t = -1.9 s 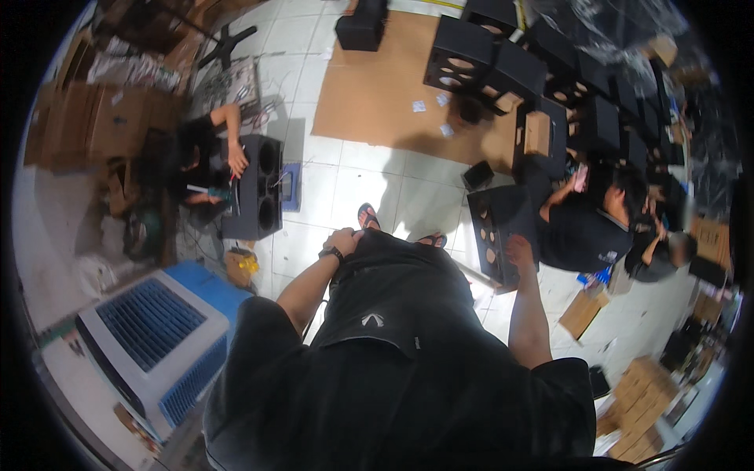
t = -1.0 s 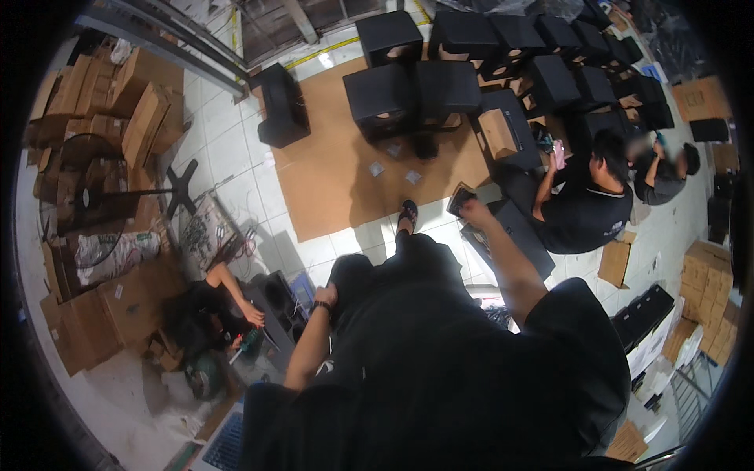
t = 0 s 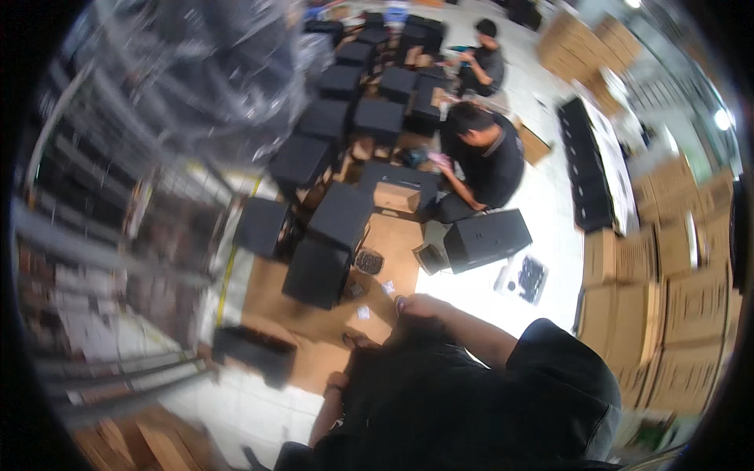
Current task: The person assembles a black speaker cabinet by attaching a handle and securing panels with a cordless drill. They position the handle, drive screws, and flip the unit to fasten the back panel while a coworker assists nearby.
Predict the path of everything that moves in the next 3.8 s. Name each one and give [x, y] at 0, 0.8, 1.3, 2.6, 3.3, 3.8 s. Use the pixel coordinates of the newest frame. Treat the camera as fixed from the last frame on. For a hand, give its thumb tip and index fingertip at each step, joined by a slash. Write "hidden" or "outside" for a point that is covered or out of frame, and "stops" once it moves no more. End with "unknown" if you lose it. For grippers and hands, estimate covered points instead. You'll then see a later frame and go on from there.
left hand: [348, 374]/[342, 376] [330, 352]/[316, 356] [310, 353]/[304, 351] [360, 269]/[346, 283] [338, 217]/[332, 223] [343, 202]/[323, 196]
right hand: [407, 312]/[405, 306] [443, 316]/[450, 320] [416, 307]/[421, 302] [448, 259]/[448, 256] [409, 179]/[409, 178] [404, 174]/[404, 173]

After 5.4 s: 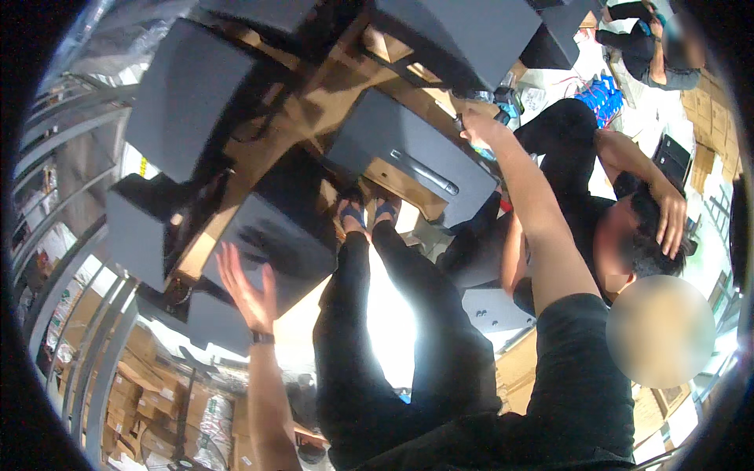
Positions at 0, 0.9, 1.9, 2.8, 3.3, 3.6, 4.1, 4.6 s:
teal cordless drill: [485, 113] hidden outside [479, 436] [474, 428] [478, 430] [509, 394] [526, 365]
left hand: [265, 269]/[233, 248] [384, 470]/[352, 465] [354, 442]/[357, 437] [410, 422]/[388, 405] [401, 407]/[391, 405] [426, 411]/[417, 408] [424, 425]/[415, 420] [447, 437]/[441, 435]

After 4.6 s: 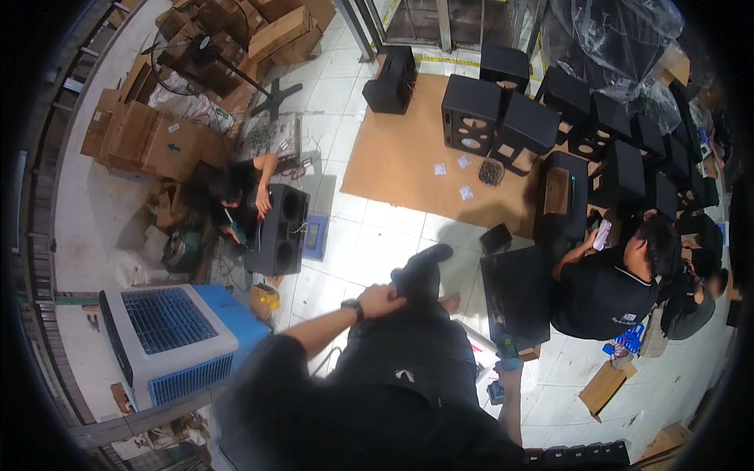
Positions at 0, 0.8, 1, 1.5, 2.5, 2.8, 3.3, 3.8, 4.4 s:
teal cordless drill: [507, 351] [445, 348] [426, 369] [440, 386] [444, 359] [435, 347] [440, 324] [455, 288] [455, 254]
left hand: [406, 301]/[389, 301] [421, 234]/[408, 221] [451, 251]/[442, 234] [500, 289]/[504, 270] [365, 299]/[352, 295] [342, 339]/[331, 344] [343, 359]/[331, 364] [404, 280]/[399, 282] [414, 286]/[414, 283]
right hand: [494, 365]/[499, 353] [429, 350]/[446, 350] [416, 363]/[425, 366] [428, 381]/[434, 383] [432, 368]/[450, 357] [431, 362]/[436, 347] [435, 338]/[444, 322] [448, 295]/[456, 284] [448, 261]/[459, 247]

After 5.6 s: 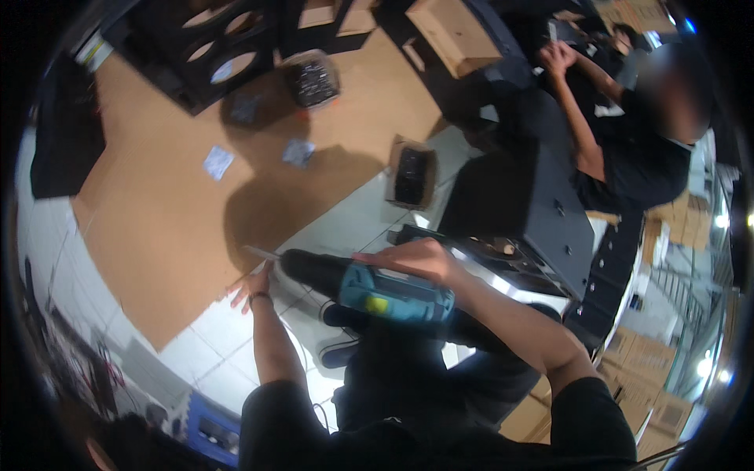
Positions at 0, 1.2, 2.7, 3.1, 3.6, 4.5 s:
teal cordless drill: [375, 292] [457, 376] [320, 162] [291, 169] [294, 166] [329, 197]
black speaker cabinet: [522, 218] [522, 218] [522, 218] [522, 218] [522, 218] [499, 201]
left hand: [266, 261]/[230, 290] [250, 229]/[238, 234] [283, 176]/[260, 133] [273, 180]/[255, 152] [272, 181]/[258, 152] [424, 121]/[426, 130]
right hand: [386, 302]/[356, 259] [387, 348]/[426, 310] [560, 247]/[563, 240] [559, 250]/[564, 249] [568, 253]/[581, 244] [577, 260]/[568, 248]

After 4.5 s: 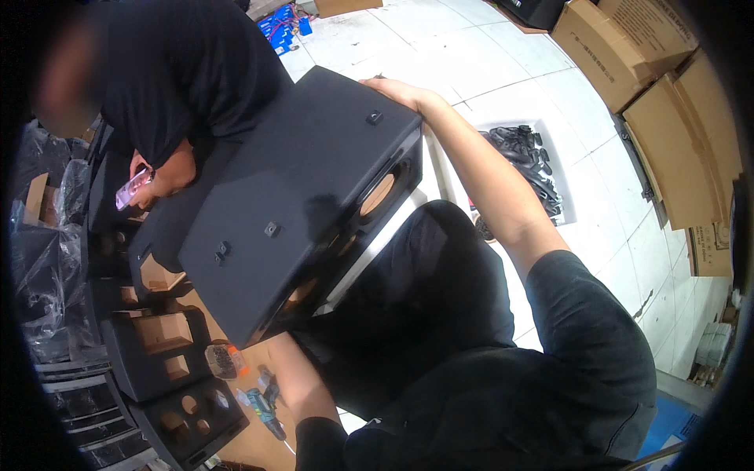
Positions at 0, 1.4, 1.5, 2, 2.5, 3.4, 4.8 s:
black speaker cabinet: [304, 203] [322, 194] [325, 191] [308, 201] stops
small black corner protector: [373, 118] [392, 110] [390, 120] [412, 121] [418, 127] [420, 130] [437, 126]
left hand: [235, 293]/[249, 277] [253, 290]/[264, 274] [245, 292]/[255, 275] [213, 213]/[208, 197] [406, 134]/[406, 118] [414, 135]/[420, 119] [434, 140]/[436, 126]
right hand: [358, 83]/[349, 95] [404, 105]/[398, 99] [403, 122]/[400, 108] [412, 128]/[421, 82] [417, 137]/[426, 89] [407, 175]/[419, 140] [439, 125]/[440, 115]

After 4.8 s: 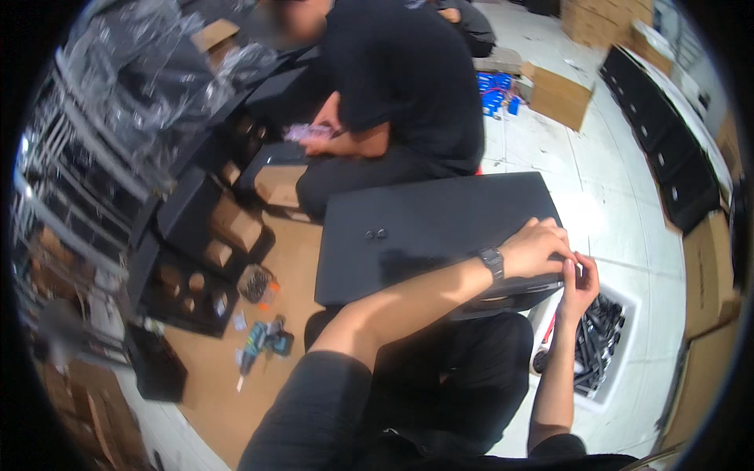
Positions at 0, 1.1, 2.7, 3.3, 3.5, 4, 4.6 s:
teal cordless drill: [260, 343] [260, 343] [188, 290] [445, 401] [507, 403] [615, 309] [552, 163]
black speaker cabinet: [436, 241] [436, 241] [436, 241] [436, 241] [436, 241] [445, 251] [448, 260]
small black corner protector: [570, 261] [597, 243] hidden [567, 262] stops
left hand: [563, 270]/[571, 261] [302, 346]/[296, 336] [179, 325]/[154, 291] [377, 409]/[413, 362] [274, 240]/[283, 211] [336, 254]/[329, 242] [365, 289]/[347, 260]
right hand: [571, 262]/[576, 255] [613, 232]/[611, 222] [451, 256]/[459, 170] [429, 413]/[434, 385] [486, 427]/[491, 401] [588, 325]/[582, 269] [518, 140]/[522, 138]

